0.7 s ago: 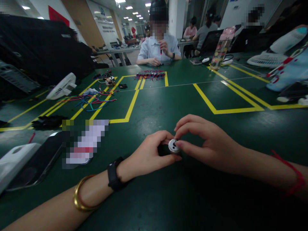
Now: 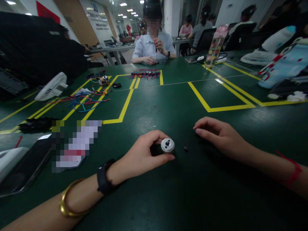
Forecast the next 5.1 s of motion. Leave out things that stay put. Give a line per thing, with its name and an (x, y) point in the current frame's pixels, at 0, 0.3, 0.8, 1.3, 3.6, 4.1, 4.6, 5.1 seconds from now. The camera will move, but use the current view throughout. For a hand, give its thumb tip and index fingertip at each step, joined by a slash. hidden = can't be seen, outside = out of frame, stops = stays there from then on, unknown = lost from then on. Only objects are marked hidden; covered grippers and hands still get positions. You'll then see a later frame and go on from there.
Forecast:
tiny dark metal gear: (186, 148) (186, 148) (173, 138) (185, 151) (185, 151) (185, 151) (185, 151) (177, 135)
right hand: (195, 131)/(194, 130) (192, 147)/(188, 141) (178, 140)/(175, 138) (187, 141)/(182, 135) unknown

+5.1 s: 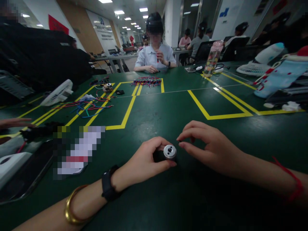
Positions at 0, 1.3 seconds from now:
tiny dark metal gear: (178, 142) (170, 149)

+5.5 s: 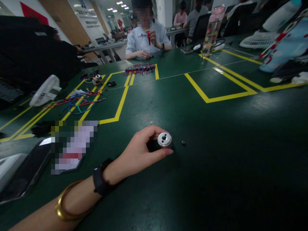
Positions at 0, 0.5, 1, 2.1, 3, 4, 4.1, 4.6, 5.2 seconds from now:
tiny dark metal gear: (183, 142) (183, 142) (183, 142) (183, 142) (170, 128) (181, 143) (177, 137) (166, 138) (166, 138)
left hand: (172, 152)/(168, 139) (172, 152)/(168, 138) (173, 151)/(169, 139) (173, 152)/(170, 139) (173, 152)/(170, 139) (173, 155)/(169, 131) (173, 152)/(170, 138) (173, 152)/(170, 138) (172, 153)/(171, 134)

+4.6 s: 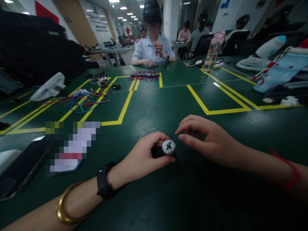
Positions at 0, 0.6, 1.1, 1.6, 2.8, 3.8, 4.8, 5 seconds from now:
tiny dark metal gear: (169, 145) (169, 145) (168, 144) (183, 153) (174, 142) (168, 144) (184, 151) (184, 151)
right hand: (181, 139)/(177, 137) (192, 137)/(190, 140) (173, 146)/(169, 142) (188, 156)/(184, 153) (179, 145)/(175, 143) (191, 135)/(190, 138) (191, 153)/(184, 151) (191, 155)/(184, 153)

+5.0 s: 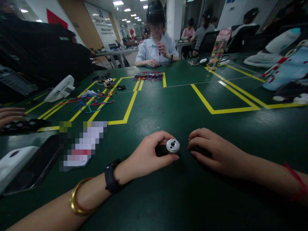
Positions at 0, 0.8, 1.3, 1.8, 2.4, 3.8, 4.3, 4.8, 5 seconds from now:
tiny dark metal gear: (189, 150) (181, 141) (173, 143) (173, 143) (172, 141) (188, 152) (188, 152) (187, 151) (182, 142)
right hand: (195, 154)/(188, 152) (187, 144)/(183, 142) (188, 139)/(184, 136) (195, 136)/(193, 138) (178, 142)/(175, 140) (195, 149)/(190, 149) (194, 151)/(190, 150) (191, 154)/(185, 149) (187, 145)/(183, 144)

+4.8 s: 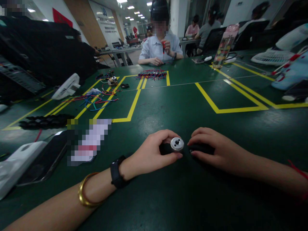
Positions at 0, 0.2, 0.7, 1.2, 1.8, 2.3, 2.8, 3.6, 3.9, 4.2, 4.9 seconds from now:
tiny dark metal gear: (190, 150) (185, 141) (178, 136) (175, 141) (177, 142) (177, 142) (177, 142) (188, 148) (189, 151) stops
right hand: (194, 153)/(188, 148) (190, 144)/(186, 143) (182, 139)/(180, 136) (177, 142)/(174, 141) (187, 141)/(185, 138) (203, 138)/(202, 138) (196, 148)/(192, 147) (193, 150)/(190, 148) (194, 154)/(189, 149) stops

